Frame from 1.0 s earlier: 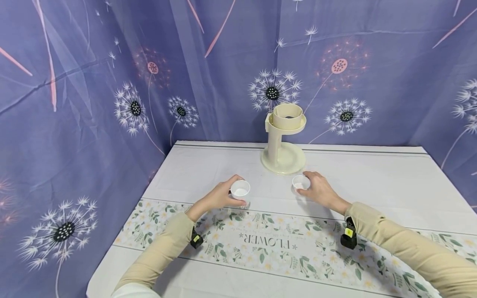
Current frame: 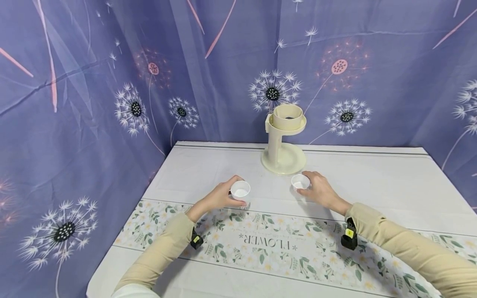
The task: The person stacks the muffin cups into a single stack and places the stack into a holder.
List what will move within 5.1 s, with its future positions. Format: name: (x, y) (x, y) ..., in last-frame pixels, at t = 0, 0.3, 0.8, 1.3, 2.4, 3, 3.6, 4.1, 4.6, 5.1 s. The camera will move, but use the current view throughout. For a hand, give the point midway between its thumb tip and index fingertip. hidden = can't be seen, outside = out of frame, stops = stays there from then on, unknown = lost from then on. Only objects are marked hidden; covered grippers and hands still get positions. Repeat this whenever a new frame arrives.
white muffin cup: (300, 183) (299, 182) (296, 181) (295, 182) (289, 183) (287, 181) (282, 180) (277, 182) (272, 182) (270, 181)
right hand: (302, 181) (300, 181) (297, 180) (296, 180) (290, 182) (287, 181) (281, 180) (276, 181) (272, 182) (270, 181)

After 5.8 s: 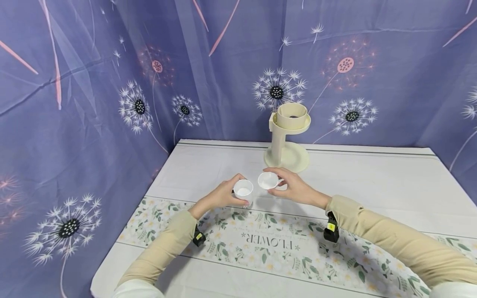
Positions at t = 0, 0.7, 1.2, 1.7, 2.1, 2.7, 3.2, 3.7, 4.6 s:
white muffin cup: (268, 181) (265, 180) (265, 180) (260, 178) (255, 180) (248, 182) (245, 185) (244, 188) (243, 189)
right hand: (269, 181) (266, 180) (265, 179) (260, 178) (256, 180) (249, 181) (246, 184) (248, 186) (253, 193)

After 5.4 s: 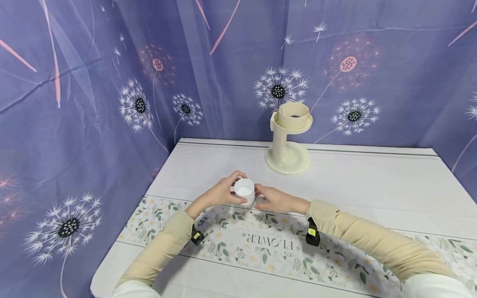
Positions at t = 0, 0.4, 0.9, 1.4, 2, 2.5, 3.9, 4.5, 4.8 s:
white muffin cup: (245, 196) (248, 196) (253, 195) (258, 193) (265, 189) (272, 187) (283, 175) (284, 168) (286, 162)
white muffin cup: (244, 189) (248, 189) (252, 187) (257, 187) (265, 182) (272, 178) (283, 165) (284, 159) (286, 153)
left hand: (250, 190) (253, 190) (258, 189) (262, 188) (270, 184) (277, 179) (284, 169) (284, 161) (286, 155)
right hand: (253, 196) (255, 196) (259, 195) (262, 194) (270, 190) (277, 185) (290, 171) (292, 163) (292, 158)

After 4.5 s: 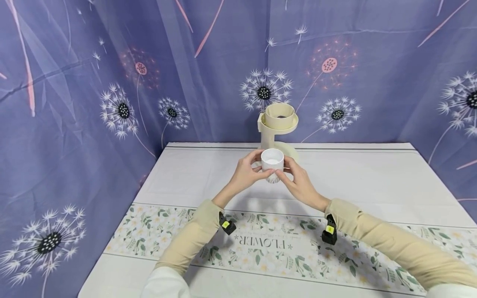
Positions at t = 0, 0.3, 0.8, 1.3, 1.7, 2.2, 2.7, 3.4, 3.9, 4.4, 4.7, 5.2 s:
white muffin cup: (273, 168) (274, 162) (276, 154) (275, 147) (275, 144) (276, 136) (279, 127) (280, 111) (279, 106) (281, 105) stops
white muffin cup: (272, 159) (274, 153) (276, 144) (275, 138) (275, 135) (276, 127) (279, 118) (280, 102) (280, 97) stops
left hand: (272, 161) (274, 156) (276, 147) (276, 140) (276, 136) (275, 128) (278, 120) (277, 105) (276, 101) (277, 101) stops
right hand: (280, 163) (280, 158) (282, 150) (282, 145) (282, 141) (283, 133) (286, 125) (287, 107) (287, 103) (288, 103) (290, 101) (292, 99)

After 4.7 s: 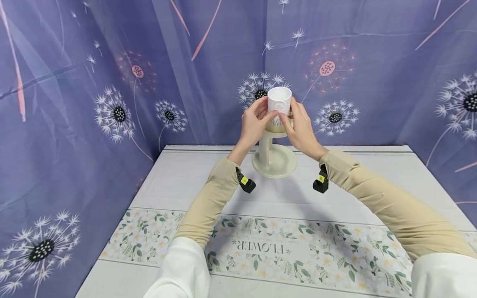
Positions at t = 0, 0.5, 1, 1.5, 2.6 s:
white muffin cup: (279, 107) (279, 105) (279, 108) (278, 111) (277, 118)
white muffin cup: (279, 98) (280, 96) (279, 99) (279, 104) (277, 111)

